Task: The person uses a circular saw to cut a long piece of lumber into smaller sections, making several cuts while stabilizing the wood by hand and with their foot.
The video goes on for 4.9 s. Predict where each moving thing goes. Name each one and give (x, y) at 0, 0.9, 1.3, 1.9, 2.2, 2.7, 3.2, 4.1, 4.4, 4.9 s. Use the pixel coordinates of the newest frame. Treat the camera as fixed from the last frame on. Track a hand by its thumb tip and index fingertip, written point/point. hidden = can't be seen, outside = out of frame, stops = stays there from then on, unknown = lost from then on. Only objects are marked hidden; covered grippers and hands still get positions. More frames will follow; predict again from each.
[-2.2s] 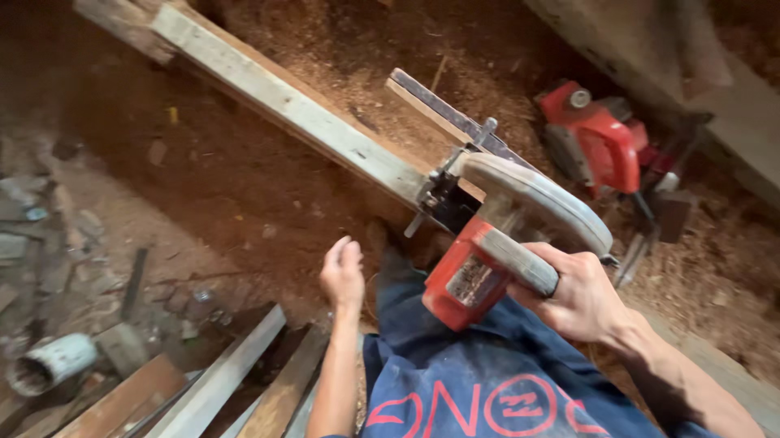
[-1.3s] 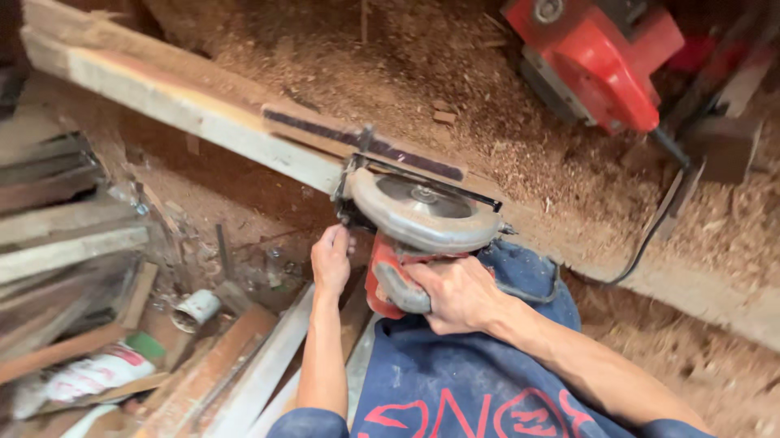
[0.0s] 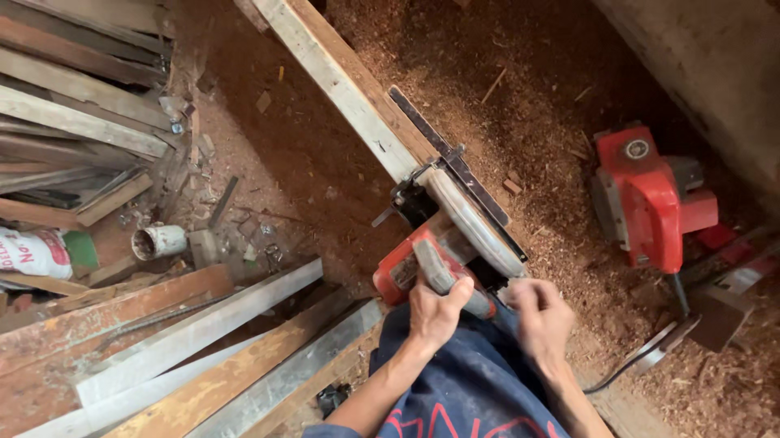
red and silver circular saw: (448, 237) (448, 239) (460, 246) (458, 257) (462, 259) (464, 255) (461, 255) (450, 246) (459, 251) (475, 260)
left hand: (467, 280)/(447, 264) (460, 286)/(461, 286) (429, 286)/(438, 287) (423, 287)/(430, 294) (425, 290)/(432, 297) (432, 290)/(436, 296) (440, 294)/(442, 302) (462, 270)/(470, 282) (476, 278)/(482, 292) (501, 323)/(465, 322)
right hand: (499, 292)/(501, 274) (480, 294)/(514, 249) (486, 301)/(522, 258) (499, 317)/(525, 269) (517, 330)/(532, 302) (516, 322)/(519, 304) (515, 315)/(518, 301) (527, 289)/(524, 298) (551, 289)/(532, 307) (474, 320)/(471, 285)

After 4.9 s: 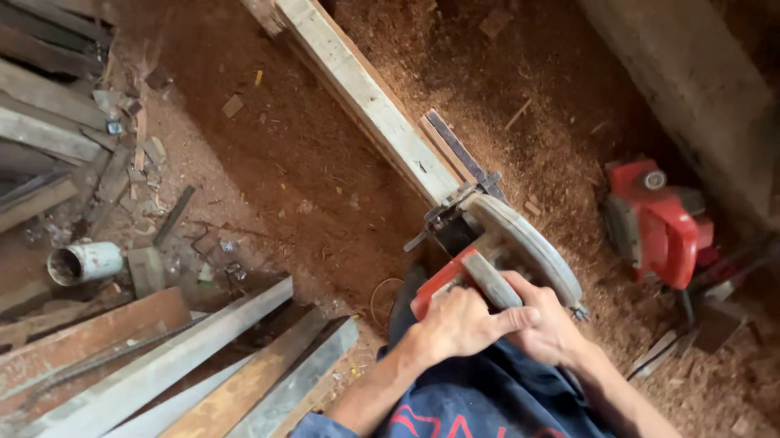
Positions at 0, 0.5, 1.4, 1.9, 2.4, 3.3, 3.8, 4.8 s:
red and silver circular saw: (494, 253) (542, 320) (524, 340) (528, 340) (538, 339) (537, 337) (530, 337) (522, 336)
left hand: (535, 316)/(484, 318) (464, 270)/(450, 256) (456, 289)/(450, 285) (461, 288)/(453, 285) (472, 294)/(449, 273) (470, 290)/(457, 278) (455, 277)/(445, 300) (450, 289)/(444, 288)
right hand: (496, 315)/(488, 279) (527, 385)/(536, 337) (552, 420)/(537, 358) (548, 427)/(529, 361) (551, 418)/(536, 359) (548, 416)/(533, 359) (545, 417)/(528, 356) (541, 419)/(521, 359)

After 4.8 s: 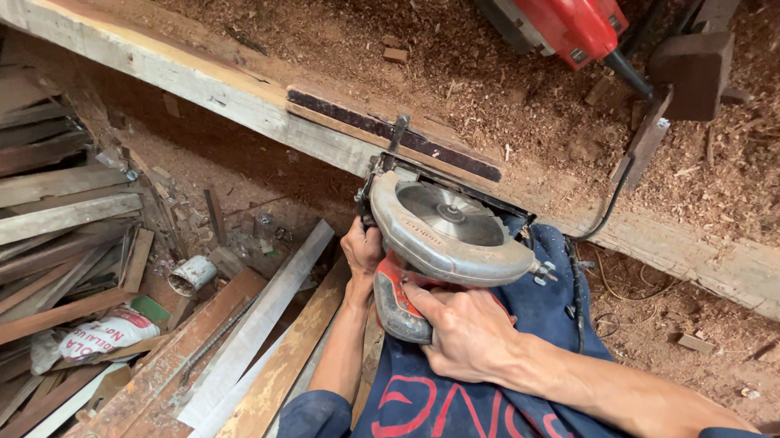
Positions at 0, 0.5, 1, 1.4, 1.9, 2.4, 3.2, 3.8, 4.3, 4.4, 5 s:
left hand: (372, 223)/(375, 219) (381, 224)/(370, 211) (366, 215)/(355, 209) (369, 220)/(359, 213) (369, 209)/(380, 230) (368, 208)/(360, 216) (374, 200)/(337, 161) (375, 196)/(343, 163) (375, 196)/(346, 164) (375, 197)/(334, 162) (376, 193)/(343, 165)
right hand: (437, 340)/(405, 287) (436, 329)/(407, 284) (431, 331)/(405, 282) (430, 331)/(403, 280) (432, 330)/(403, 283) (435, 331)/(407, 284) (436, 331)/(425, 294) (436, 329)/(420, 293) (438, 327)/(423, 293) stops

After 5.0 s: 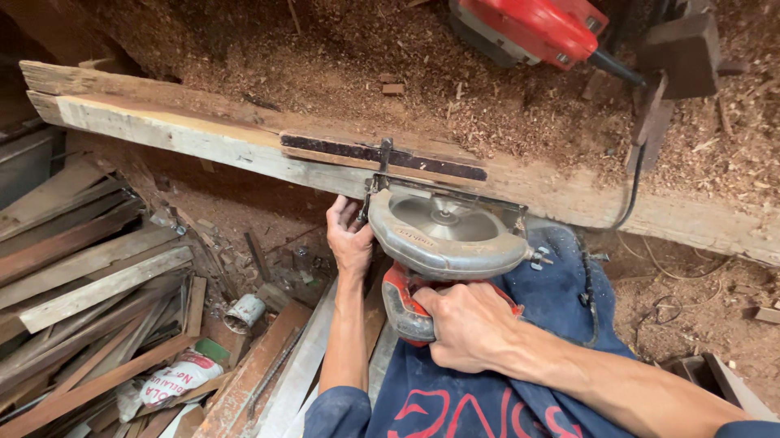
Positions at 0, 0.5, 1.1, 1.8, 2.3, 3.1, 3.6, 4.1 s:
left hand: (377, 217)/(343, 195) (376, 215)/(350, 197) (375, 216)/(342, 194) (376, 216)/(343, 195) (373, 217)/(348, 194) (369, 215)/(354, 192) (408, 231)/(385, 222) (401, 215)/(427, 231)
right hand: (443, 334)/(424, 304) (446, 333)/(427, 302) (447, 334)/(423, 300) (448, 333)/(430, 306) (445, 334)/(421, 304) (435, 327)/(410, 292) (459, 341)/(436, 295) (446, 328)/(429, 285)

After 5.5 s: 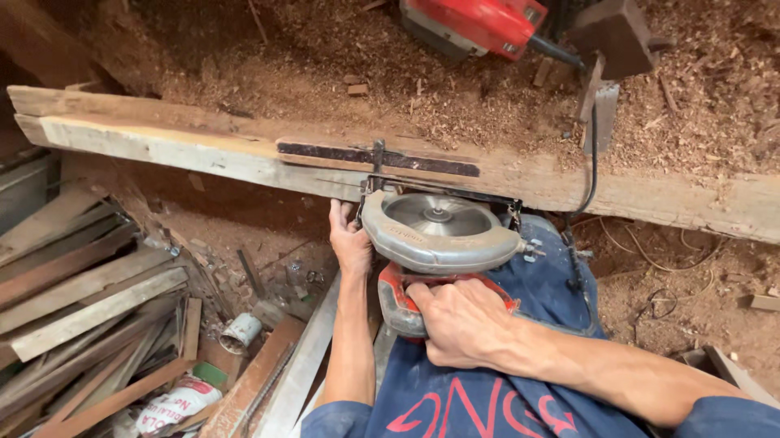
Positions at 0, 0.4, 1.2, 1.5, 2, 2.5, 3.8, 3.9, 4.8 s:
red and silver circular saw: (436, 249) (430, 244) (398, 235) (386, 236) (375, 236) (366, 235) (294, 221) (291, 218) (285, 218)
left hand: (376, 216)/(340, 192) (375, 215)/(330, 195) (351, 214)/(316, 191) (346, 209)/(306, 188) (340, 208)/(314, 190) (326, 213)/(292, 189) (265, 203)/(229, 181) (263, 202)/(231, 178) (256, 204)/(222, 182)
right hand: (439, 328)/(420, 291) (437, 327)/(417, 290) (390, 319)/(373, 290) (381, 310)/(371, 282) (383, 308)/(366, 279) (359, 305)/(351, 279) (281, 294)/(271, 266) (276, 290)/(267, 264) (267, 292)/(264, 264)

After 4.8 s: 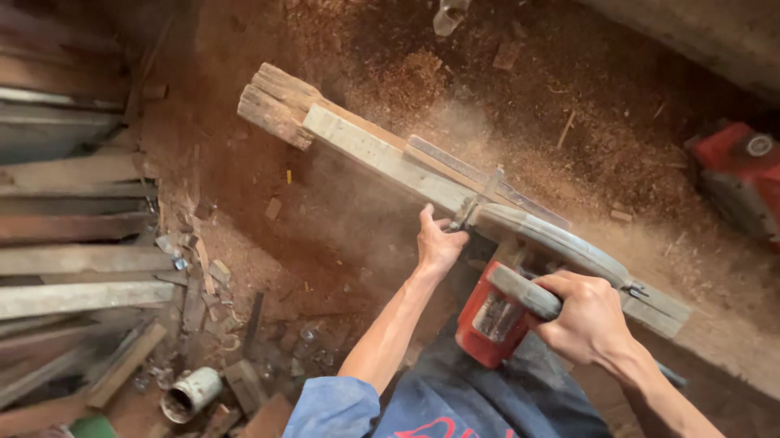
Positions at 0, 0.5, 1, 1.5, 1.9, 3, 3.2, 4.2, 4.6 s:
red and silver circular saw: (526, 258) (520, 261) (509, 252) (504, 251) (504, 252) (466, 241) stops
left hand: (463, 235)/(427, 206) (454, 237)/(431, 213) (446, 232)/(444, 222) (443, 230)/(439, 220) (441, 229)/(434, 215) (408, 216)/(398, 208) (405, 219)/(395, 206) (407, 220)/(398, 207) (409, 211)/(399, 199)
right hand: (527, 315)/(529, 288) (526, 322)/(514, 289) (518, 307)/(504, 278) (515, 308)/(499, 277) (512, 305)/(497, 277) (484, 300)/(480, 277) (486, 301)/(481, 279) (487, 295)/(474, 270) (474, 296)/(464, 264)

